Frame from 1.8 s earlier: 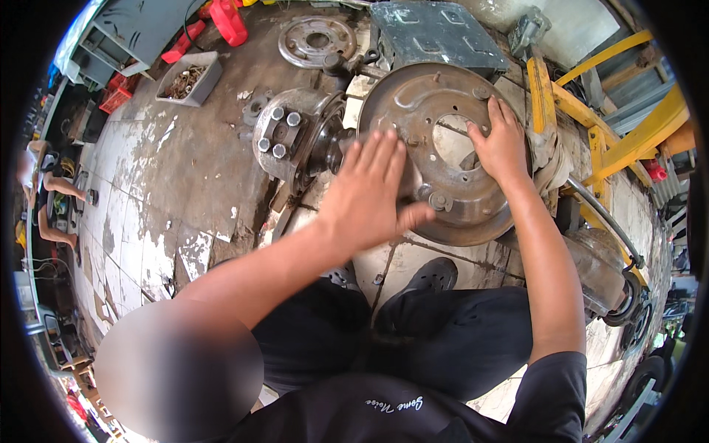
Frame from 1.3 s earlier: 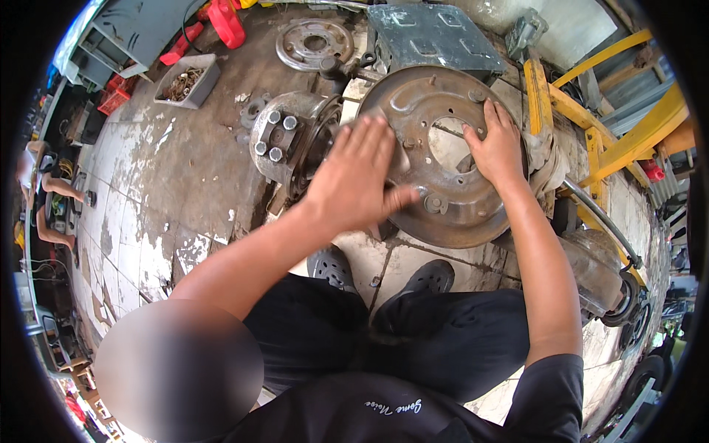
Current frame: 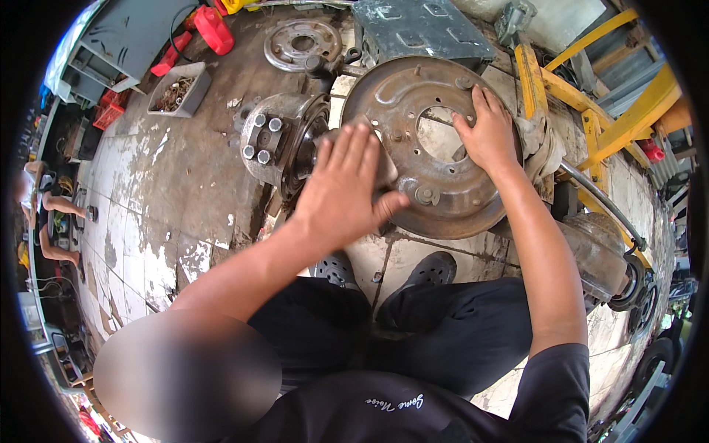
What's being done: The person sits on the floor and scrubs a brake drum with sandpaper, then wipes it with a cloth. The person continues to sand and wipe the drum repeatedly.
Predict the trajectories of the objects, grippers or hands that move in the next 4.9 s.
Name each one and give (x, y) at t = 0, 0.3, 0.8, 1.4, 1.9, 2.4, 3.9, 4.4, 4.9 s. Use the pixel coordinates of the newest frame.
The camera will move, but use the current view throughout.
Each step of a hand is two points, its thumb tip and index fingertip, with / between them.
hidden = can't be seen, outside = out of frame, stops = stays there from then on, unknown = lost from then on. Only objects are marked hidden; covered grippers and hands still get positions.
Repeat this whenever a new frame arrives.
reddish-brown sandpaper piece: (379, 164) (373, 160) (388, 184) (384, 193) (400, 189) (391, 189) (391, 193) (396, 184) (387, 199)
left hand: (408, 206)/(372, 139) (408, 211)/(374, 142) (402, 223)/(393, 159) (398, 227)/(397, 166) (408, 221)/(404, 164) (403, 224)/(397, 168) (405, 225)/(395, 170) (408, 219)/(395, 168) (401, 224)/(375, 168)

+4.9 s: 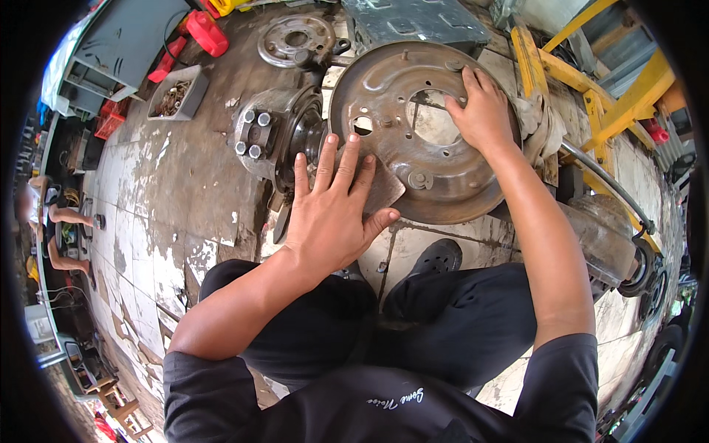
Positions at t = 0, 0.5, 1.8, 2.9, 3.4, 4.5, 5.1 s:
reddish-brown sandpaper piece: (380, 186) (396, 172) (389, 182) (386, 151) (374, 148) (386, 145) (379, 172)
left hand: (396, 211)/(366, 155) (410, 199)/(383, 147) (404, 197)/(382, 162) (388, 180)/(389, 154) (382, 180)/(383, 151) (401, 186)/(394, 149) (391, 188)/(381, 153)

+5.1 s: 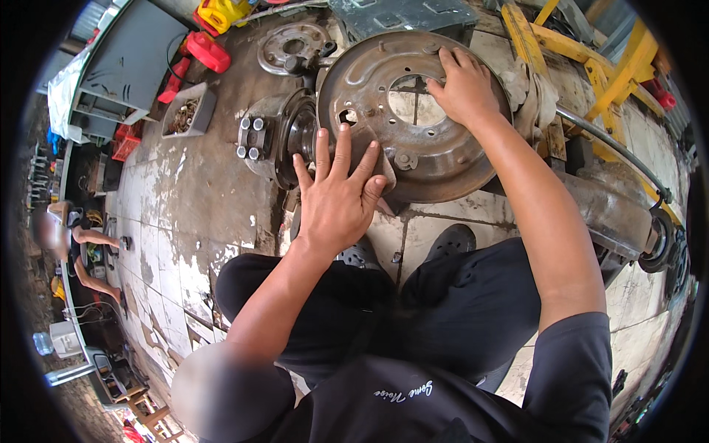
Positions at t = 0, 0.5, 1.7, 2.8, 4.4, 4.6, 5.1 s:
round rusty brake drum plate: (413, 115) (417, 114) (407, 114) (406, 115) (391, 99) (390, 101) (405, 115)
reddish-brown sandpaper piece: (371, 158) (383, 168) hidden hidden hidden (326, 138) (327, 132)
grey-beige cloth rag: (533, 102) (533, 102) (527, 100) (468, 135) (432, 145) (446, 135) (418, 95)
left hand: (383, 172)/(372, 141) (390, 179)/(366, 139) (316, 142)/(308, 125) (361, 161)/(332, 139) stops
right hand: (432, 77)/(444, 48) (431, 79)/(443, 48) (547, 70)/(542, 53) (434, 88)/(416, 75) (381, 125)/(374, 108) (398, 139)/(393, 123) (371, 25)/(369, 2)

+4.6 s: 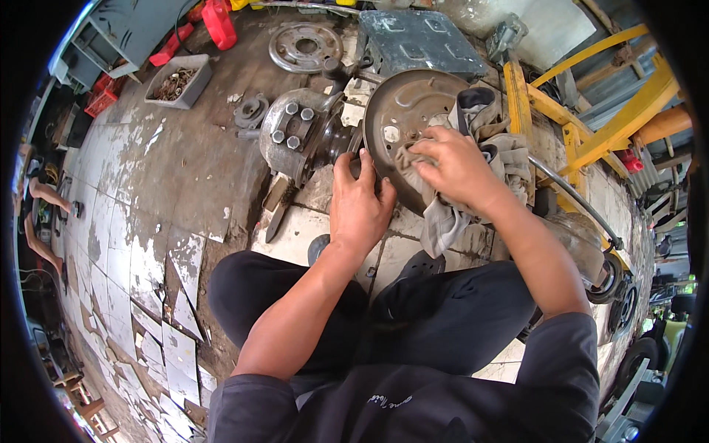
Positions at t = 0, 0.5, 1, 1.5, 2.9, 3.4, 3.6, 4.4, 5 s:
round rusty brake drum plate: (427, 131) (435, 145) (432, 149) (438, 149) (447, 150) (442, 149) (448, 151) (449, 151) (442, 153)
reddish-brown sandpaper piece: (357, 146) (359, 141) (359, 143) (360, 140) (359, 139) (355, 140) (360, 140) (387, 134) (393, 138)
grey-beige cloth rag: (471, 172) (469, 137) (445, 129) (470, 149) (519, 153) (499, 142) (560, 143) (558, 163) (555, 178)
left hand: (386, 180)/(363, 152) (388, 179)/(364, 150) (387, 183)/(364, 153) (391, 181)/(367, 151) (388, 179)/(365, 150) (386, 181)/(364, 152) (387, 179)/(367, 152) (394, 167)/(393, 136) (428, 205)/(395, 142)
right hand: (424, 165)/(420, 149) (440, 64)/(443, 42) (394, 68)/(398, 51) (460, 112)/(447, 102) (524, 133)/(512, 115) (535, 118)/(526, 98) (604, 107)/(606, 89) (515, 137)/(519, 120) (498, 142)/(499, 124)

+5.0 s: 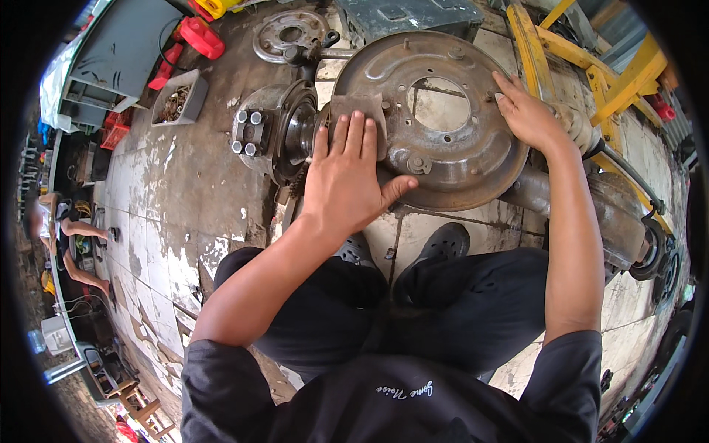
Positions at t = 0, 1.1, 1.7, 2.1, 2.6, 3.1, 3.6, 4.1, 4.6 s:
round rusty brake drum plate: (429, 120) (429, 121) (427, 120) (429, 120) (428, 119) (433, 121) (433, 121) (426, 121) (387, 97)
reddish-brown sandpaper piece: (358, 117) (358, 122) (363, 113) (368, 114) (350, 102) (377, 135) (436, 85) (523, 77) (527, 79)
left hand: (412, 185)/(364, 121) (411, 200)/(363, 124) (411, 184)/(366, 114) (414, 192)/(372, 122) (394, 161)/(354, 108) (364, 163)/(375, 150) (379, 26)/(367, 17) (415, 35)/(396, 38) (332, 27)/(320, 37)
right hand: (498, 96)/(498, 73) (498, 94)/(496, 71) (499, 92)/(496, 71) (500, 93)/(497, 72) (499, 92)/(497, 72) (449, 118)/(422, 67) (475, 105)/(471, 94) (543, 89)/(530, 77) (550, 87)/(538, 72)

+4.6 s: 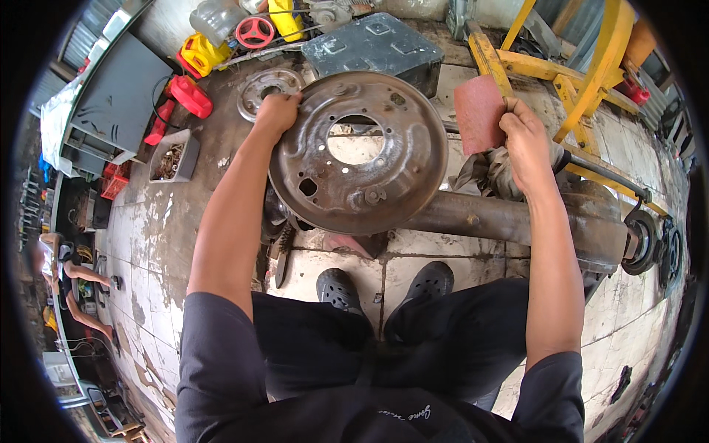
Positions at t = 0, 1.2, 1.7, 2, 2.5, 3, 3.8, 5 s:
round rusty brake drum plate: (358, 153) (378, 184) stops
reddish-brown sandpaper piece: (480, 114) (462, 144) (472, 160) (468, 152) (472, 173) stops
left hand: (303, 91)/(295, 100) (290, 159)/(283, 151) (303, 130)/(291, 116) (313, 129)/(301, 117) (306, 133)/(304, 130) (299, 146)/(305, 123) (298, 149)/(307, 123) (298, 143)/(305, 123)
right hand: (503, 117)/(490, 105) (466, 162)/(462, 152) (471, 155)/(473, 146) (462, 164)/(471, 161) (465, 210)/(476, 186) (466, 217)/(472, 180) (492, 222)/(478, 187) (486, 225)/(476, 190)

